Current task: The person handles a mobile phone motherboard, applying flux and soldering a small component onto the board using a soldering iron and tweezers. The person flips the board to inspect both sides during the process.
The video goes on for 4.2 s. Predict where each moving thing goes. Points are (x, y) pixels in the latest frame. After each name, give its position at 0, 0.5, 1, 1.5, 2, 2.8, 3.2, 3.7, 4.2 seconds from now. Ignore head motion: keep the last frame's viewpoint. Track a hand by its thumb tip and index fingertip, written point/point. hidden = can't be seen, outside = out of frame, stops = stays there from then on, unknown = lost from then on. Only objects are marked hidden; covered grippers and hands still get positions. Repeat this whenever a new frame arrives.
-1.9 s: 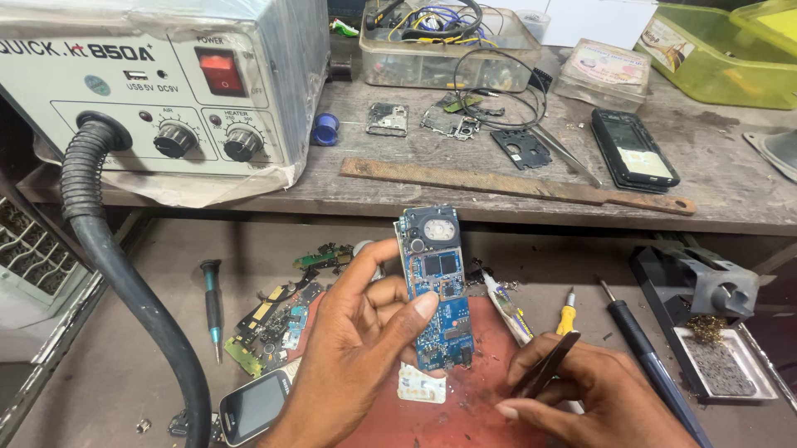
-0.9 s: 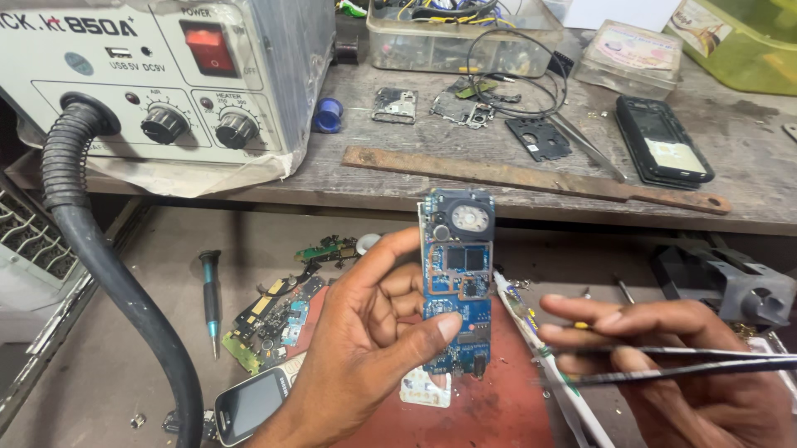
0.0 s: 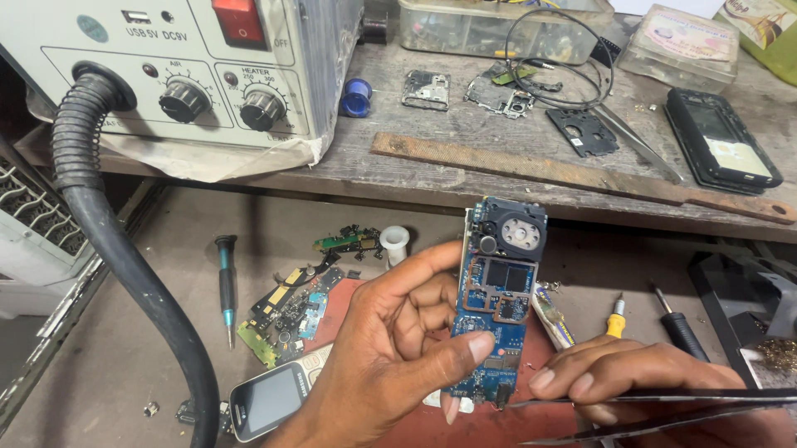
blue phone motherboard: (497, 301) (510, 312) (517, 313) (519, 316) (517, 313) (515, 312) (505, 313) stops
black tweezers: (666, 411) (661, 421) (656, 434) (651, 437) (655, 433) (650, 428) (651, 430) (650, 424) (651, 421)
left hand: (482, 347)/(481, 247) (491, 362)/(498, 261) (495, 373)/(494, 263) (495, 376)/(499, 264) (494, 375)/(497, 258) (493, 377)/(493, 257) (491, 360)/(491, 248) (488, 360)/(481, 249) (488, 352)/(483, 247)
right hand: (621, 407)/(582, 394) (617, 418)/(570, 397) (581, 429)/(568, 404) (607, 443)/(576, 423) (601, 442)/(577, 412) (588, 433)/(575, 403) (582, 435)/(571, 402) (595, 426)/(572, 400) (602, 410)/(573, 397)

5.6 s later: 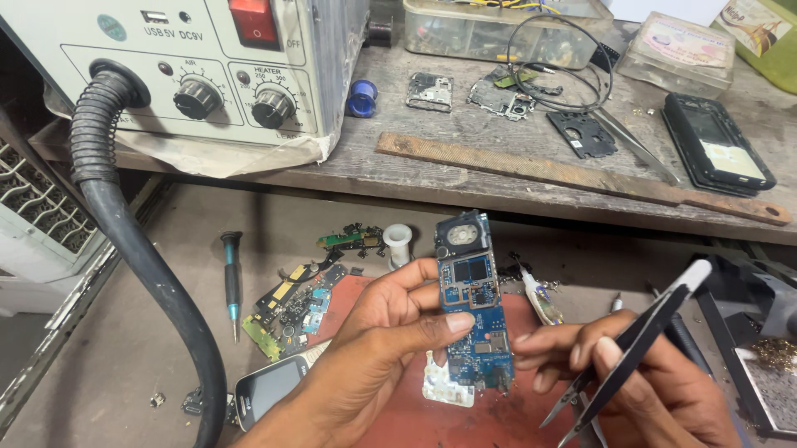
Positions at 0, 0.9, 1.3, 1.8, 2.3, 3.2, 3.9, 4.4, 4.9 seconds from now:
blue phone motherboard: (474, 301) (456, 328) (448, 331) (447, 331) (450, 335) (461, 344) (476, 351) (461, 334) (496, 354)
black tweezers: (631, 352) (634, 367) (664, 364) (653, 394) (645, 396) (650, 355) (641, 336) (606, 382) (561, 387)
left hand: (466, 322)/(476, 278) (466, 375)/(476, 286) (458, 378)/(471, 291) (459, 387)/(473, 298) (460, 392)/(478, 297) (465, 396)/(485, 300) (498, 405)/(501, 324) (499, 363)/(478, 319) (495, 349)/(507, 322)
right hand: (608, 346)/(582, 348) (596, 368)/(578, 380) (605, 368)/(590, 365) (596, 389)/(590, 376) (591, 395)/(575, 380) (615, 360)/(597, 344) (634, 351)/(603, 320) (615, 338)/(588, 363) (557, 357)/(533, 370)

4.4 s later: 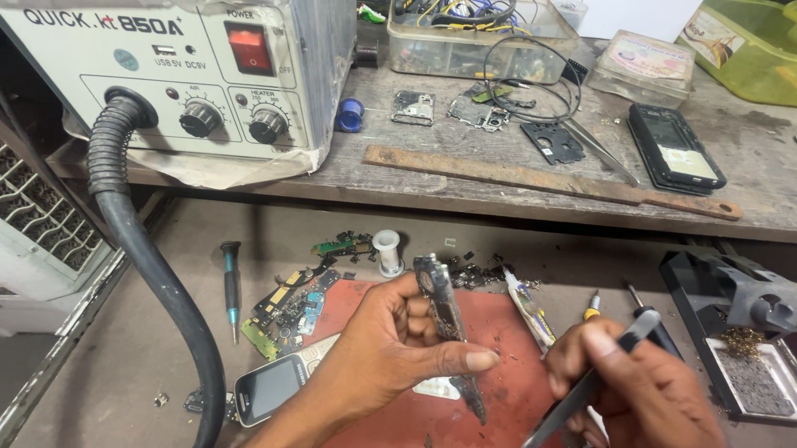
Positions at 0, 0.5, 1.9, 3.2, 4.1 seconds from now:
blue phone motherboard: (450, 333) (483, 351) (483, 336) (478, 339) (471, 342)
black tweezers: (593, 380) (551, 386) (544, 364) (549, 371) (558, 391)
left hand: (485, 359)/(466, 319) (481, 346)/(493, 321) (458, 328)/(471, 296) (461, 336)/(459, 281) (460, 341)/(462, 275)
right hand: (600, 336)/(576, 362) (546, 357)/(524, 370) (523, 357)/(512, 342) (520, 358)/(524, 359) (532, 370)/(523, 372)

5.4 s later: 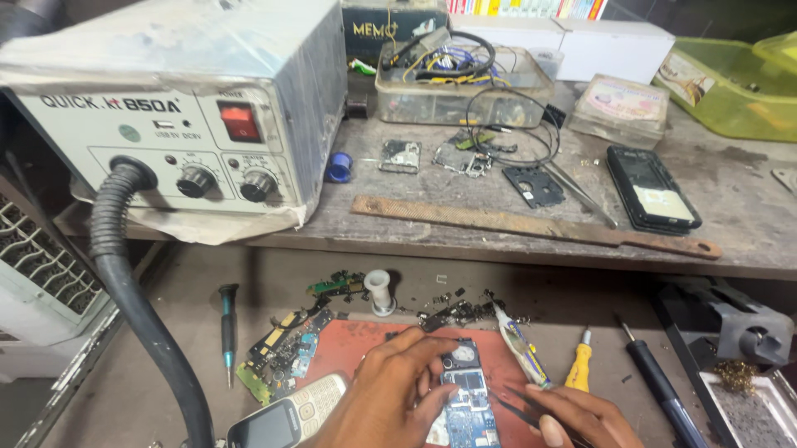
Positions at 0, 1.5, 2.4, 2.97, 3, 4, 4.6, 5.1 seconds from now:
black tweezers: (538, 419) (409, 102) (416, 109) (479, 151) (483, 156) (585, 291) (621, 317) (585, 317)
small dark spool of wire: (356, 112) (356, 112) (363, 116) (404, 136) (405, 141) (462, 276) (471, 310) (474, 304)
left hand: (451, 397)/(454, 352) (426, 195)/(397, 173) (418, 175)/(401, 153) (418, 192)/(386, 186) (419, 191)/(382, 180) (445, 301)/(432, 223) (449, 324)/(474, 278) (449, 314)/(471, 267)
right hand: (543, 420)/(538, 394) (406, 92)/(406, 97) (412, 103)/(410, 106) (481, 150)/(471, 146) (486, 154)/(476, 149) (584, 294)/(575, 282) (564, 288)/(536, 288) (503, 308)/(491, 307)

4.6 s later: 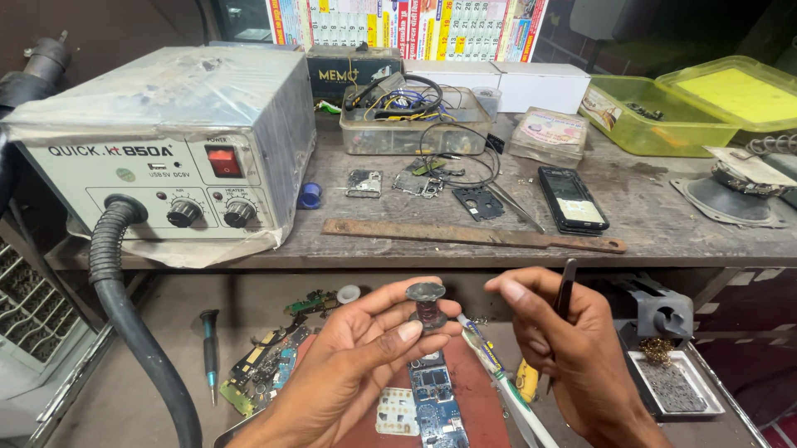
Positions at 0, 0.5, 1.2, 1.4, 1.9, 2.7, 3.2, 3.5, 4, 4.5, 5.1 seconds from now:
black tweezers: (563, 311) (529, 309) (525, 312) (514, 311) (537, 309) (572, 337) (610, 373) (620, 384) (592, 403) (559, 391) (559, 391)
small dark spool of wire: (427, 307) (430, 304) (406, 309) (409, 328) (390, 338) (394, 357) (403, 355) (437, 361) (459, 378) (454, 362) (449, 343)
left hand: (414, 327)/(436, 288) (414, 319)/(433, 278) (417, 330)/(400, 287) (416, 346)/(420, 288) (442, 333)/(445, 335) (452, 357)/(453, 357) (452, 360)/(450, 359) (491, 370)/(489, 368) (489, 385)/(488, 382) (500, 358)/(498, 347) (476, 341)/(476, 330)
right hand: (514, 290)/(492, 293) (464, 312)/(454, 313) (474, 302)/(478, 316) (468, 295)/(474, 314) (499, 279)/(505, 318) (511, 306)/(511, 316) (592, 327)/(574, 353) (569, 364)/(576, 357) (541, 439)/(552, 379) (508, 424)/(520, 365) (512, 412)/(519, 370)

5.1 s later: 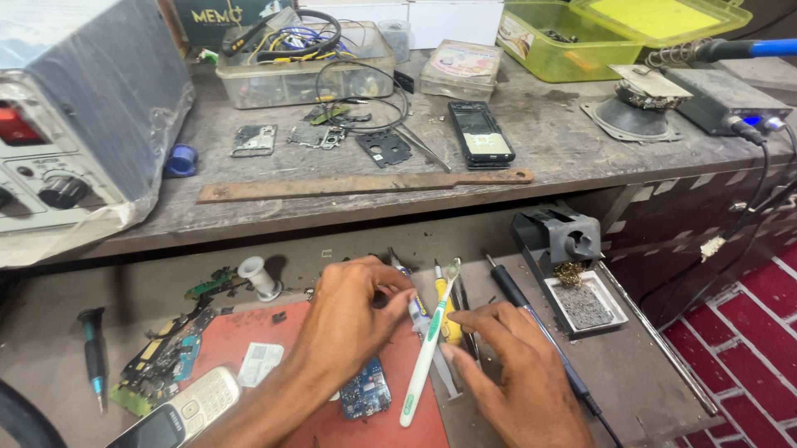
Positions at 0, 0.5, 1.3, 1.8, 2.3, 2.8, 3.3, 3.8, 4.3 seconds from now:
small dark spool of wire: (380, 300) (337, 310) (340, 332) (324, 335) hidden hidden hidden hidden (329, 329)
white and green toothbrush: (431, 341) (415, 377) (469, 340) stops
flux paste syringe: (426, 326) (426, 326) (417, 317) (496, 320) (597, 248) (591, 241) (542, 242) (535, 245) (508, 259)
left hand: (407, 293)/(407, 282) (367, 307)/(367, 298) (379, 327)/(379, 330) (361, 330)/(365, 317) (434, 383)/(444, 370) (471, 418)/(487, 408) (489, 393)/(496, 387) (457, 378)/(460, 370) (378, 319)/(384, 308)
right hand: (449, 354)/(453, 314) (417, 331)/(418, 280) (431, 311)/(421, 289) (518, 316)/(481, 287) (621, 253)/(590, 229) (614, 242)/(582, 223) (570, 242)/(539, 229) (556, 243)/(532, 228) (550, 249)/(516, 242)

